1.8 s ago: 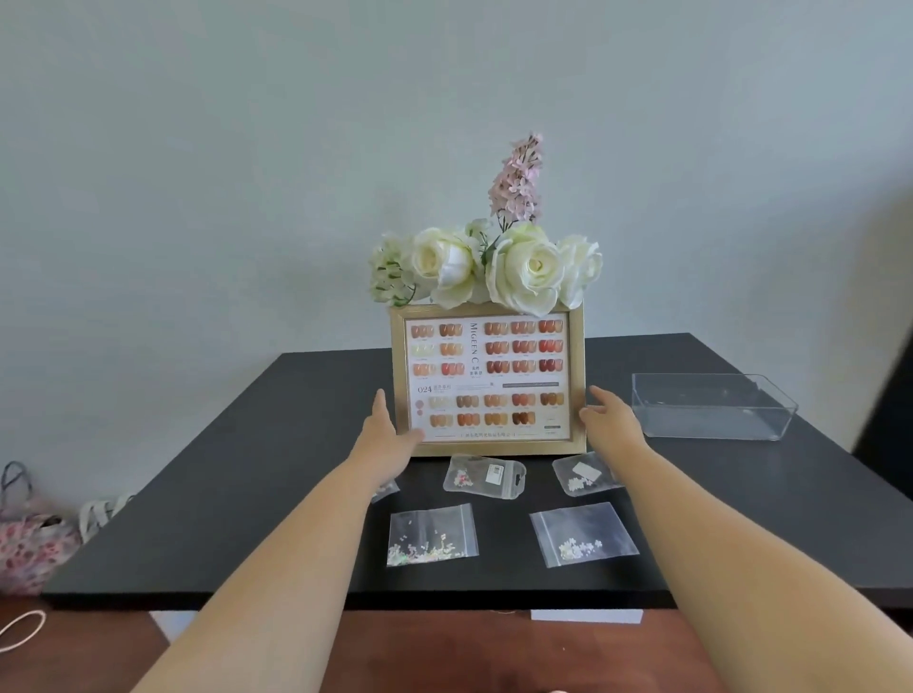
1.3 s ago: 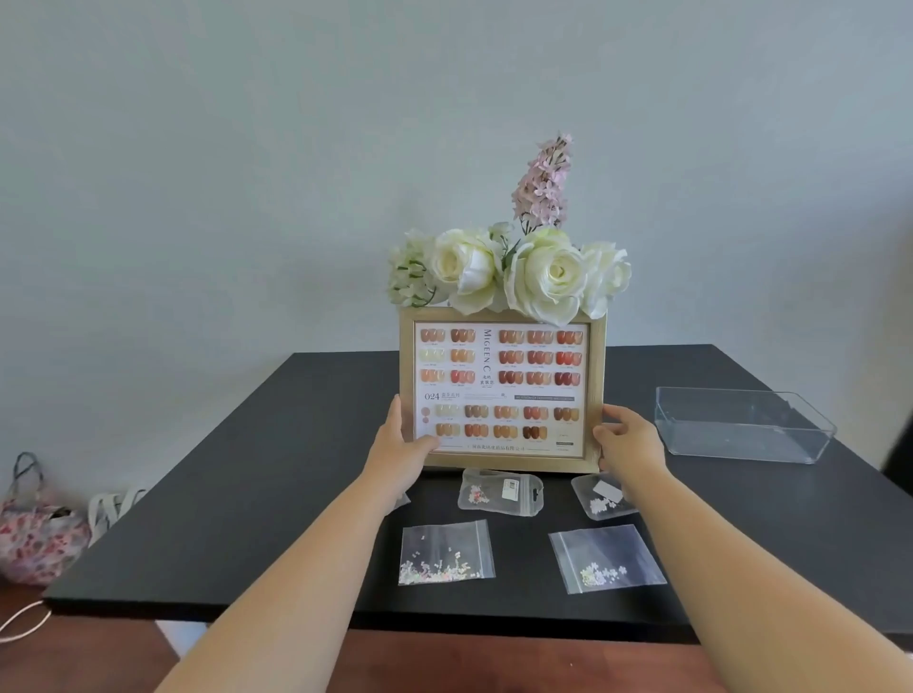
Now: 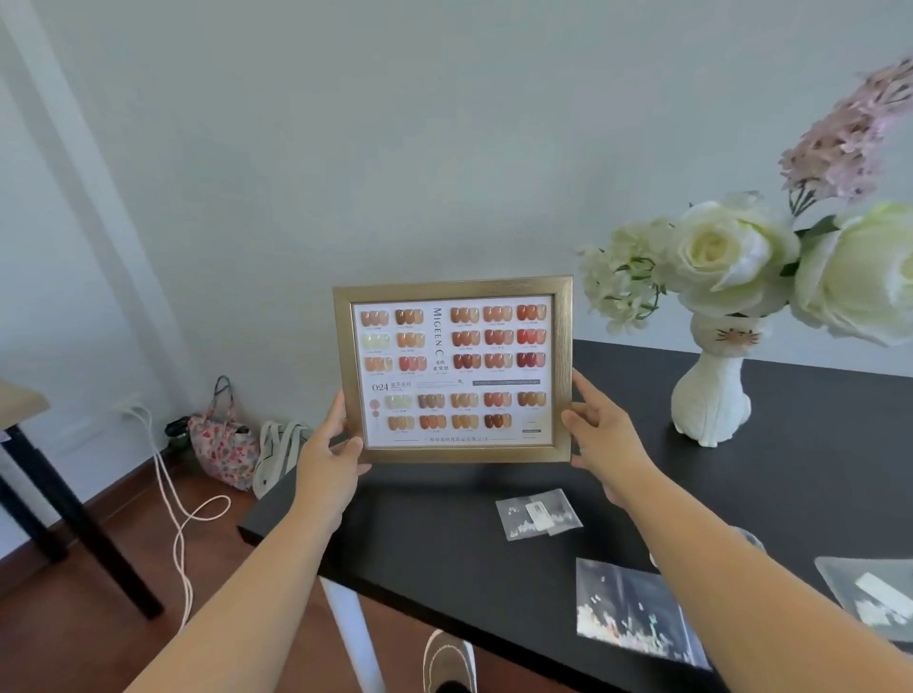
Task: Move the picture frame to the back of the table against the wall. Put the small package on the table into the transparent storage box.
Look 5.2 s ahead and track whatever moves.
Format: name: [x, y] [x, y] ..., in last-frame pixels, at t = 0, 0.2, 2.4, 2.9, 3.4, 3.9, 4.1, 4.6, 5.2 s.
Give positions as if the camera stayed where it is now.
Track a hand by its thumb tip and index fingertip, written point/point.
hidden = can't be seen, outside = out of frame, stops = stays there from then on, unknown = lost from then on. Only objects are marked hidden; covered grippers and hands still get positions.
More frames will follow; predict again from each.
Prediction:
gold picture frame with nail color chart: [455, 373] [454, 352] [524, 300] stops
tiny clear packet with white label: [538, 514] [538, 514] [538, 514] [538, 514] [535, 516] [564, 488] [645, 487] outside outside
rounded clear pouch with red and white charms: [745, 540] [745, 540] [745, 540] [745, 540] [707, 547] [734, 525] [787, 510] outside outside
left hand: [364, 436]/[345, 387] [371, 407]/[354, 363] [473, 349]/[446, 316] [522, 393]/[520, 367] [569, 497]/[535, 477] [570, 508]/[560, 487] [646, 491]/[653, 494] outside outside
right hand: [565, 410]/[566, 369] [551, 387]/[555, 346] [575, 334]/[583, 325] [589, 383]/[576, 375] [660, 498]/[653, 488] [739, 523]/[745, 523] [815, 502]/[805, 514] outside outside

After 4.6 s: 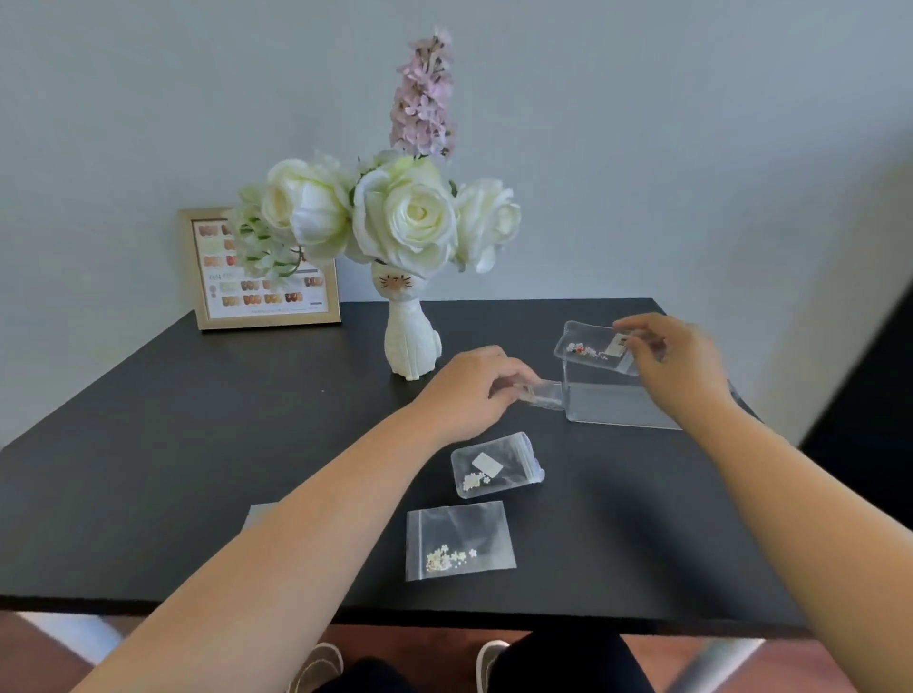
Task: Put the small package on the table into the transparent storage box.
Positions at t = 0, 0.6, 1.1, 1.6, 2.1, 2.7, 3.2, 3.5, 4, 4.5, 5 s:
tiny clear packet with white label: [541, 393] [618, 387] [604, 401] [604, 401] [604, 401] hidden hidden hidden hidden hidden hidden
rounded clear pouch with red and white charms: [599, 347] [648, 406] [648, 406] [648, 406] [648, 406] hidden hidden hidden hidden hidden hidden
rounded clear pouch with white charms: [495, 464] [495, 464] [495, 464] [490, 466] [511, 464] [579, 391] [649, 380] [661, 401] [661, 401] hidden hidden
zip bag with white flower charms: [459, 539] [459, 539] [459, 539] [459, 539] [464, 527] [479, 469] [602, 371] [652, 360] [665, 353] [667, 411] [667, 411]
left hand: [518, 388]/[542, 384] [607, 369]/[615, 355] [582, 372]/[590, 372] [449, 548]/[435, 509] [444, 560]/[441, 495] [470, 499]/[477, 460] [575, 400]/[613, 341] [608, 375]/[636, 342] [623, 365]/[641, 331] [593, 368]/[600, 353] [395, 468]/[399, 430]
right hand: [636, 338]/[614, 326] [676, 379]/[665, 353] [674, 389]/[665, 361] [509, 466]/[509, 412] [532, 459]/[516, 428] [612, 386]/[594, 363] [689, 362]/[668, 352] [706, 371]/[690, 363] [701, 371]/[681, 363] [692, 385]/[673, 372] [604, 426]/[590, 396]

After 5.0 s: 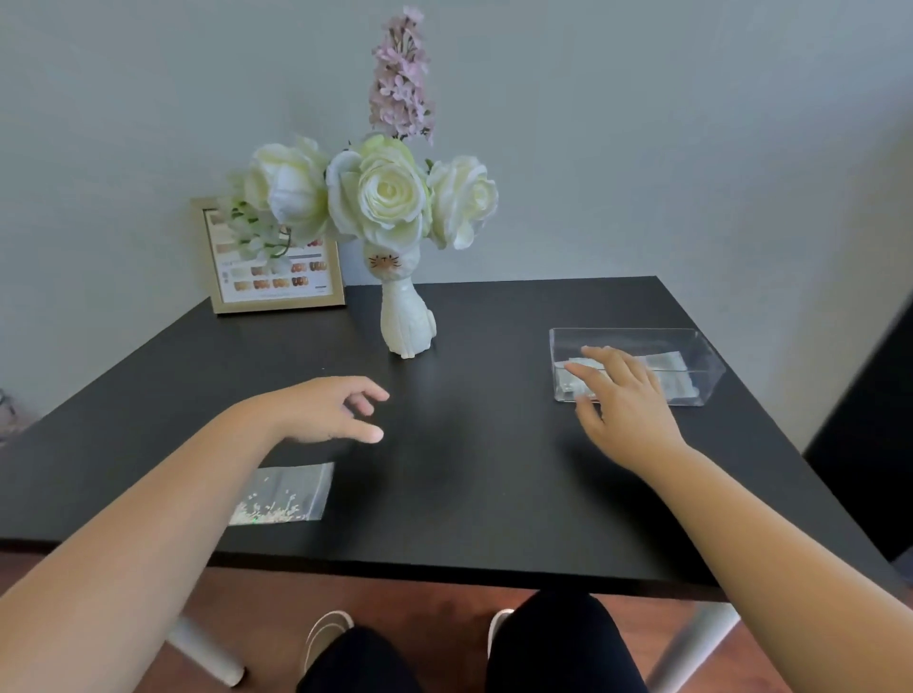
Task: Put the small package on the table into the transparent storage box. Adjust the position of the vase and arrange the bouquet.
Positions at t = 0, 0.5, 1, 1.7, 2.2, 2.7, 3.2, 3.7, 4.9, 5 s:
zip bag with multicolored rhinestones: [280, 494] [284, 500] [332, 470] [553, 323] [631, 355] [630, 376] stops
left hand: [382, 434]/[389, 400] [289, 527]/[297, 472] [333, 488]/[334, 442] [531, 317]/[555, 285] [620, 334]/[646, 317] [617, 349]/[635, 355] [578, 354]/[571, 333] [463, 394]/[464, 368] [394, 338]/[387, 315] [394, 337]/[387, 315]
right hand: [587, 397]/[574, 368] [582, 410]/[569, 367] [584, 403]/[578, 353] [678, 404]/[678, 361] [675, 403]/[694, 353] [673, 402]/[704, 348] [675, 410]/[680, 364] [576, 436]/[550, 408] [430, 351]/[434, 314] [431, 353]/[436, 315]

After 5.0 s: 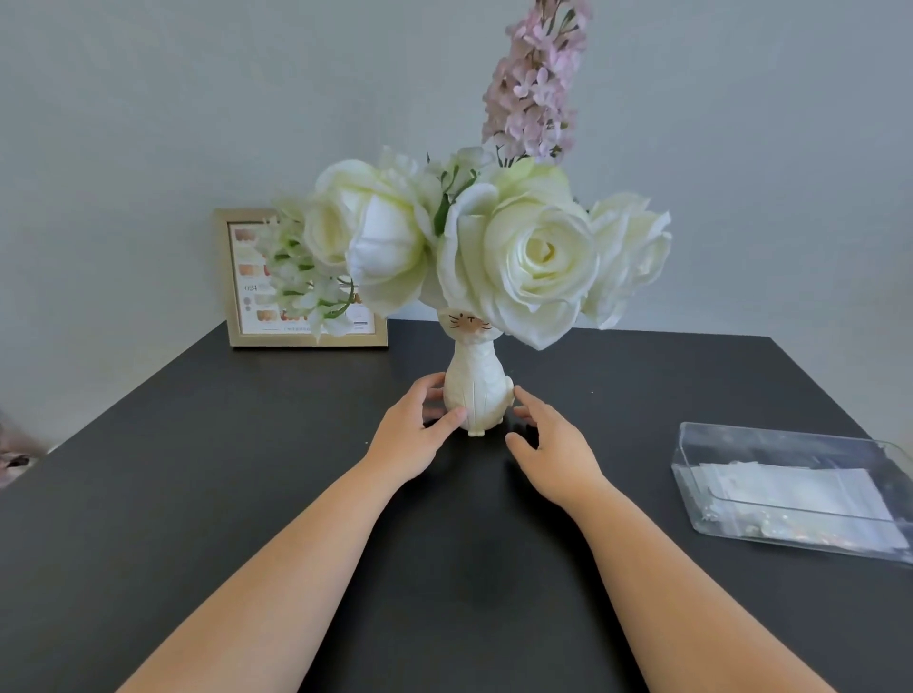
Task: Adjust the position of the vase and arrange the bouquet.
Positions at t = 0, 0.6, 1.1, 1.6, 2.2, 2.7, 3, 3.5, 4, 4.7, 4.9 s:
white cat-shaped vase: [476, 377] [476, 376] [478, 360] [479, 332] [474, 327] [451, 300] stops
bouquet of white roses and pink flowers: [471, 236] [474, 233] [481, 223] [492, 211] [487, 210] [460, 186] [455, 182] [476, 199] [489, 206] [494, 200] [494, 201]
left hand: [464, 411]/[452, 377] [460, 404]/[449, 376] [469, 390]/[456, 356] [474, 360]/[464, 331] [461, 359]/[455, 332] [382, 224]/[329, 195] [383, 173]/[363, 153] [444, 192]/[442, 203] [386, 141]/[395, 135] [440, 140]/[454, 168] [418, 130]/[432, 145]
right hand: [511, 435]/[517, 383] [513, 439]/[514, 390] [492, 407]/[509, 356] [494, 377]/[511, 331] [503, 369]/[519, 325] [464, 256]/[531, 162] [493, 206]/[495, 181] [499, 171]/[492, 174] [579, 161]/[586, 145] [526, 182]/[519, 180] [533, 144]/[547, 134]

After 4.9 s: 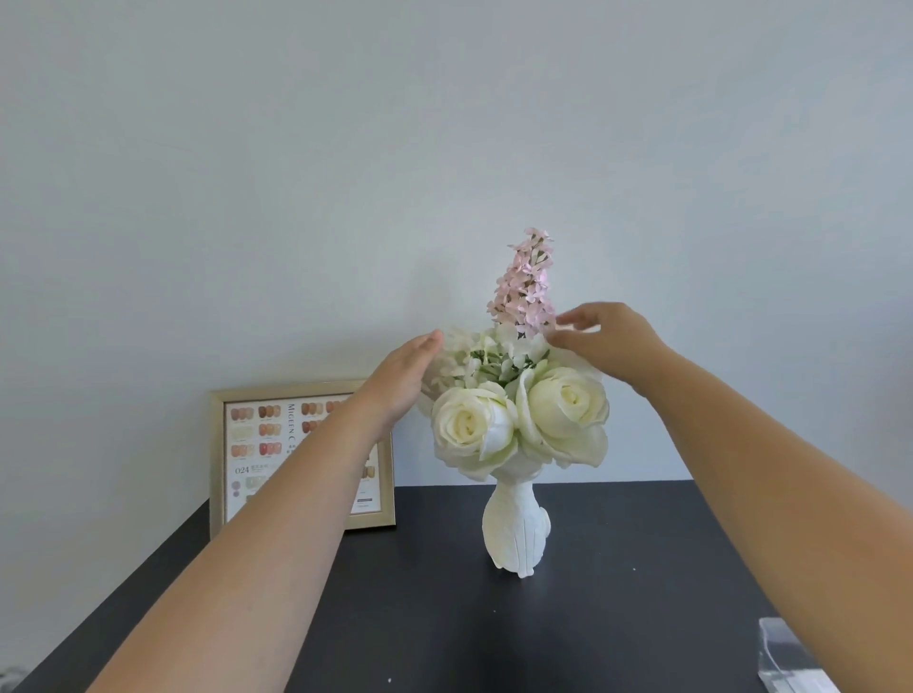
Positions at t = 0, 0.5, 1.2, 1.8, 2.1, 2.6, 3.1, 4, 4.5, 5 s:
bouquet of white roses and pink flowers: [514, 386] [515, 386] [505, 388] [489, 392] [490, 391] [501, 389] [506, 388] stops
left hand: [439, 329]/[445, 333] [435, 335]/[449, 332] [446, 313]/[453, 354] [467, 304]/[455, 336] [431, 306]/[451, 338] [424, 357]/[430, 348] [421, 370]/[430, 353] [448, 442]/[450, 397] [465, 453]/[437, 388] [512, 450]/[488, 384]
right hand: [546, 335]/[554, 323] [528, 323]/[531, 324] [545, 339]/[544, 336] [538, 346]/[531, 345] [535, 327]/[536, 325] [561, 374]/[546, 366] [588, 364]/[592, 340] [548, 448]/[557, 394] [556, 454]/[572, 386] [543, 427]/[546, 387]

